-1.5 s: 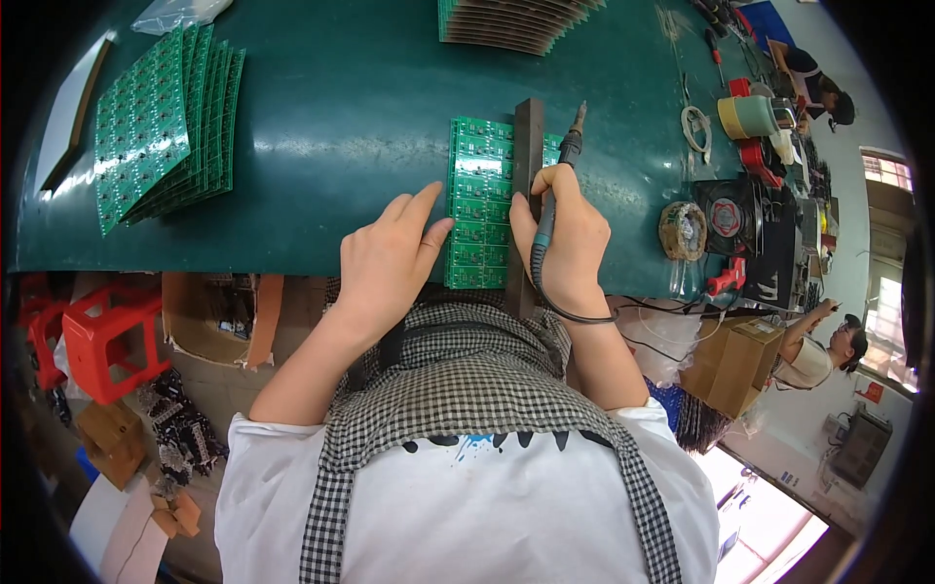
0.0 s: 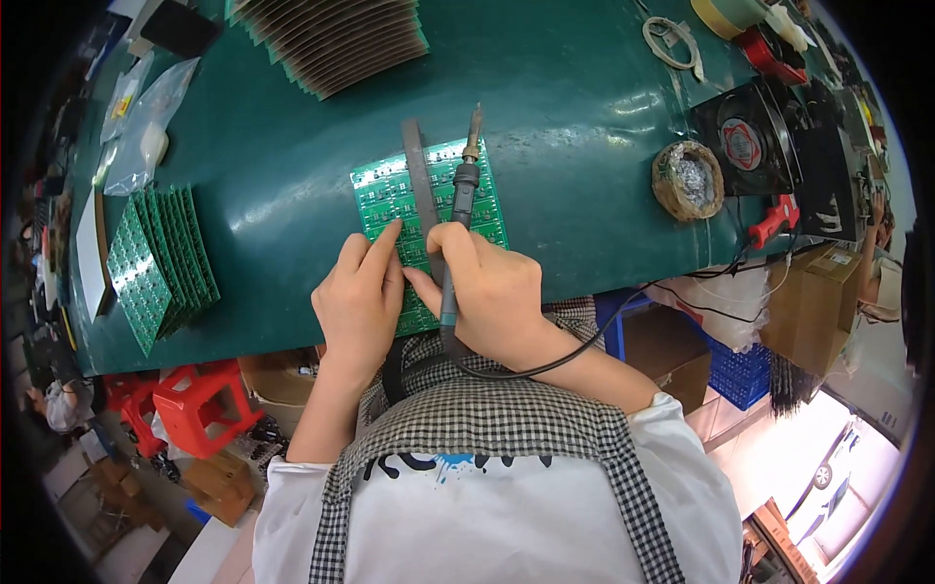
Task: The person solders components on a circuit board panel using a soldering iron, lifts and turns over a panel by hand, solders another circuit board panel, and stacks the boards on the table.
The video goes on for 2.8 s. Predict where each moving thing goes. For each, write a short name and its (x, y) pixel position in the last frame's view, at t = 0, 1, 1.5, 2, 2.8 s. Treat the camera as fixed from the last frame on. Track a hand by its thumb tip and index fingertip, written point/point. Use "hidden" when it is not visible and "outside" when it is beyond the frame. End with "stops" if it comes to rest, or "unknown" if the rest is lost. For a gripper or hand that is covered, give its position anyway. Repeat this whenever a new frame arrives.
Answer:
soldering iron: (462, 209) (548, 180) (536, 181) (531, 188) (547, 217)
long dark metal bar: (427, 213) (442, 234) stops
green circuit board panel: (418, 234) (432, 240) stops
left hand: (393, 253)/(395, 225) (366, 237)/(359, 211) (372, 242)/(365, 212) (376, 246)/(362, 212) (385, 293)/(377, 251)
right hand: (416, 273)/(438, 249) (504, 218)/(516, 210) (512, 208)/(511, 195) (510, 209)/(505, 194) (522, 265)/(515, 249)

